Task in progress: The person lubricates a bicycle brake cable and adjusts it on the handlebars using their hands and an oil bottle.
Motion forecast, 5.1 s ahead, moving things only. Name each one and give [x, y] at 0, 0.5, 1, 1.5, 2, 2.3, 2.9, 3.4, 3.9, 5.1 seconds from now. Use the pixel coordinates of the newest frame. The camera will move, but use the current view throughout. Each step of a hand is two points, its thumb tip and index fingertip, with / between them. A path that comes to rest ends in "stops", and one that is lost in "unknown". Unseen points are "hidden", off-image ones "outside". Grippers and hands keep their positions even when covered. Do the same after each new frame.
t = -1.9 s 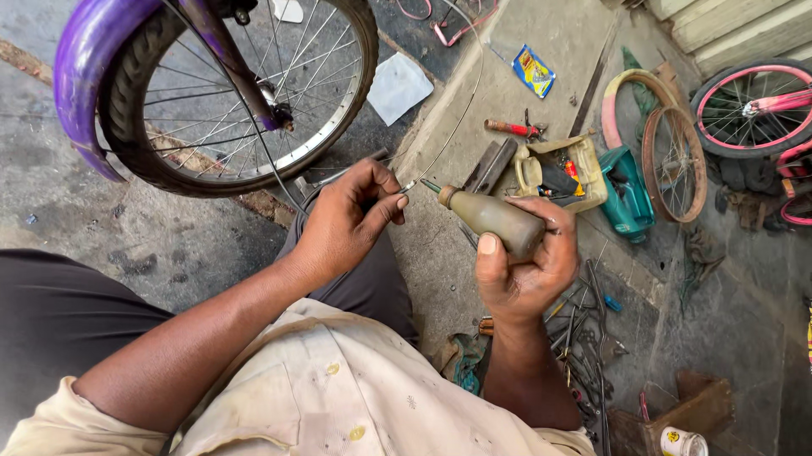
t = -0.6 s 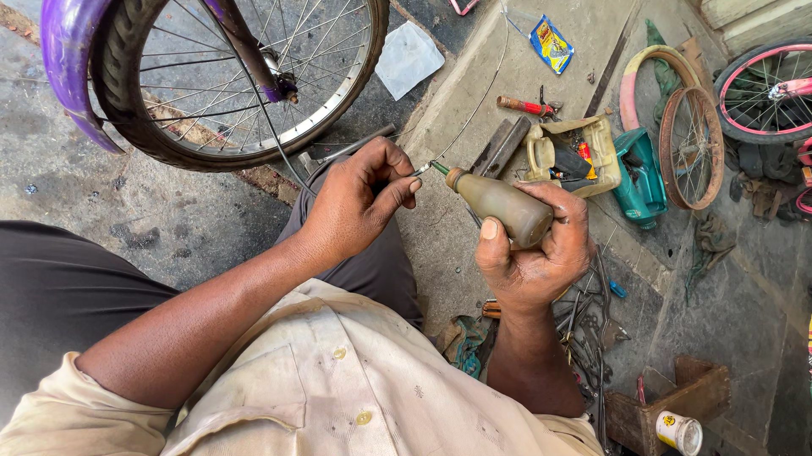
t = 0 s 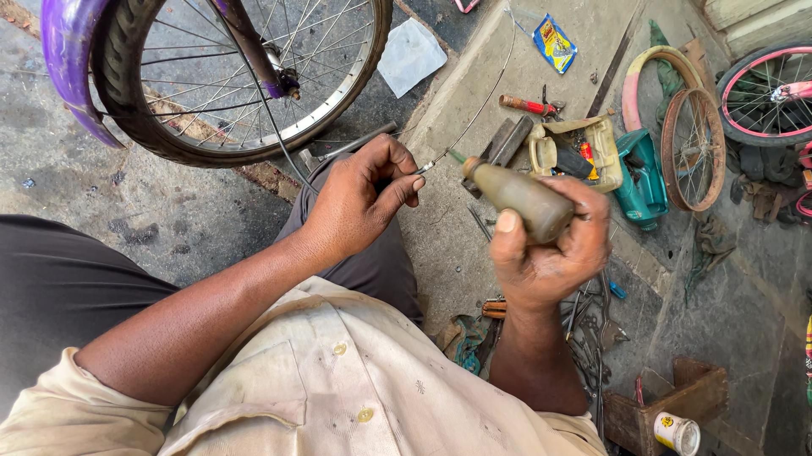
oil bottle with green nozzle: [519, 199] [508, 201] [511, 202] [592, 197] [599, 183] [589, 158] [580, 143] [581, 146] [577, 148] [567, 156]
brake cable with black housing: [426, 167] [424, 166] [424, 165] [424, 164] [418, 157] [411, 147] [407, 135] stops
left hand: [418, 179]/[405, 181] [418, 179]/[406, 179] [419, 179]/[407, 176] [416, 180]/[406, 175] [411, 175]/[401, 172] [408, 163]/[399, 162] [400, 155]/[393, 156] stops
right hand: [505, 212]/[550, 186] [496, 217]/[536, 190] [499, 220]/[539, 192] [627, 221]/[602, 194] [629, 201]/[591, 198] [618, 181]/[589, 185] [608, 161]/[565, 170] [611, 161]/[565, 160] [606, 166]/[566, 173] [591, 169]/[558, 178]

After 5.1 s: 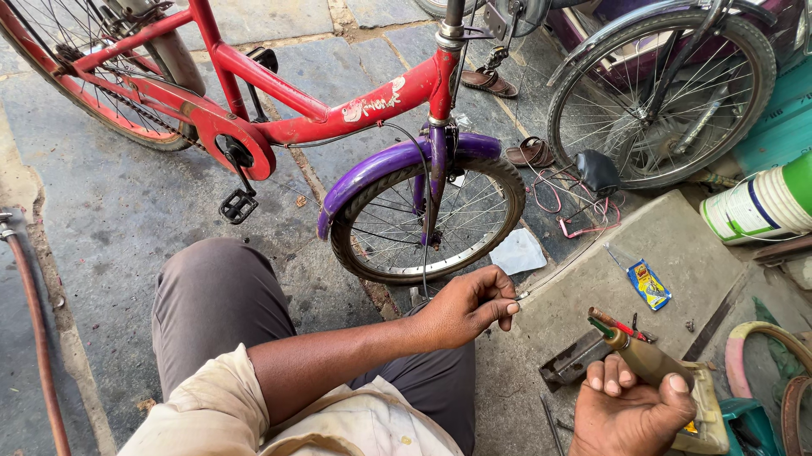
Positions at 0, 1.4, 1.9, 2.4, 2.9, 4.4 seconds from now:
oil bottle with green nozzle: [650, 362] [641, 349] [651, 356] [618, 369] [588, 358] [590, 363]
right hand: [673, 382]/[640, 379] [668, 361]/[641, 362] [678, 375]/[647, 372] [624, 383]/[647, 368] [579, 367]/[616, 354] [581, 372]/[620, 364]

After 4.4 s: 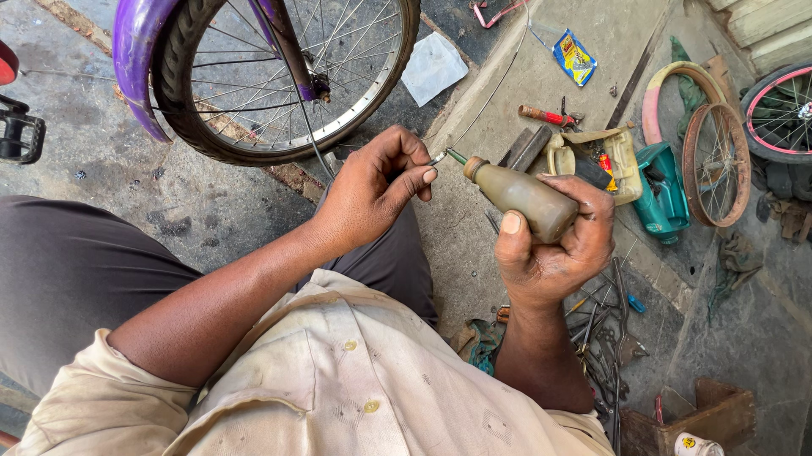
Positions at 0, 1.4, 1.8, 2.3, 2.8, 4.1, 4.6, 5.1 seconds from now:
oil bottle with green nozzle: [523, 199] [531, 197] [526, 199] [527, 199] [527, 199] [544, 189] [527, 198] [528, 199]
right hand: [514, 215]/[555, 186] [521, 214]/[563, 185] [517, 216]/[557, 187] [516, 219]/[557, 187] [516, 219]/[556, 189] [531, 208]/[578, 179] [515, 216]/[561, 182] [515, 217]/[561, 184]

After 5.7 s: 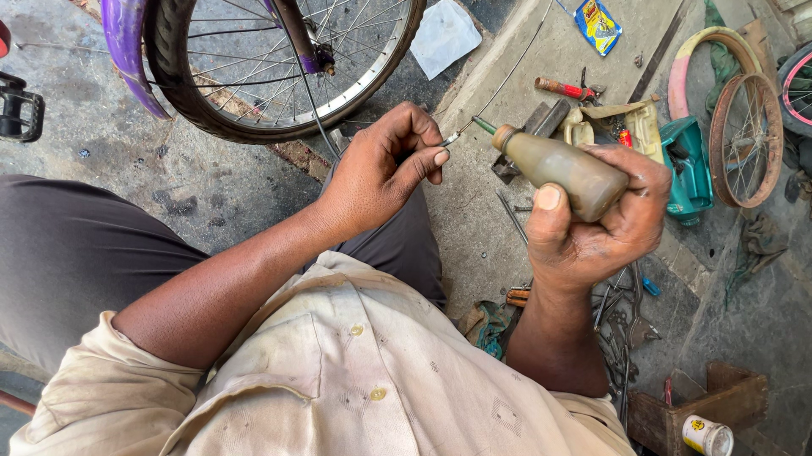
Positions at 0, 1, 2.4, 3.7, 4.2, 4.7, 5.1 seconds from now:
right hand: [551, 194]/[604, 158] [540, 198]/[590, 164] [544, 205]/[593, 165] [537, 200]/[586, 162] [537, 197]/[585, 165] stops

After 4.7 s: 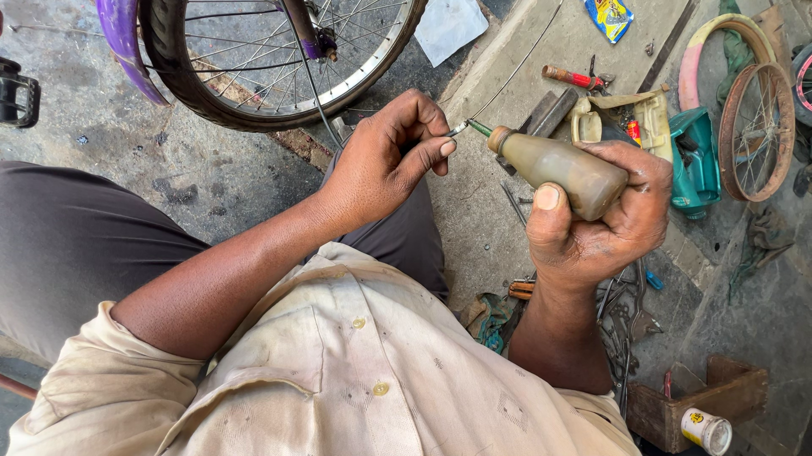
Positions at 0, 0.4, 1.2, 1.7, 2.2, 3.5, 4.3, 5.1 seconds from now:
oil bottle with green nozzle: [562, 170] [561, 169] [595, 154] [615, 134] [630, 121] [563, 168] stops
right hand: [547, 192]/[599, 157] [550, 195]/[602, 161] [585, 180]/[634, 146] [611, 155]/[662, 122] [622, 142]/[684, 108] [554, 195]/[604, 156] stops

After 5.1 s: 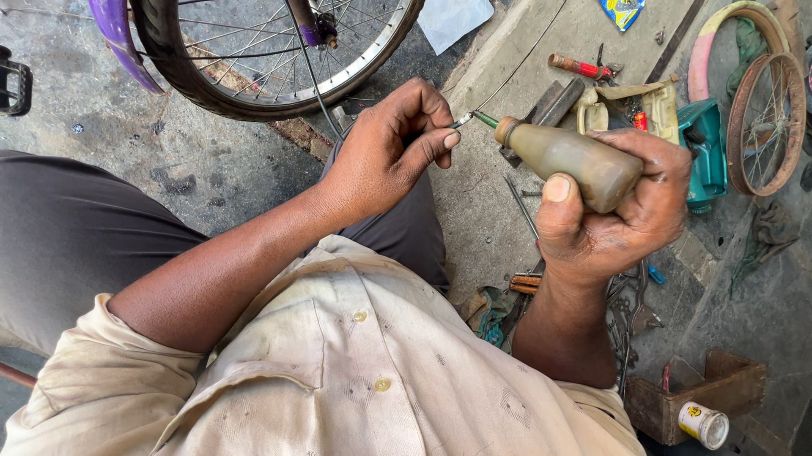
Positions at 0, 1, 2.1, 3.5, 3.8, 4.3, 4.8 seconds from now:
oil bottle with green nozzle: [574, 161] [574, 161] [605, 148] [575, 160] [575, 160] [576, 161] [675, 164]
right hand: [560, 187]/[612, 150] [563, 189]/[616, 151] [597, 175]/[646, 131] [569, 188]/[615, 145] [570, 187]/[619, 145] [570, 190]/[615, 148] [669, 185]/[687, 174]

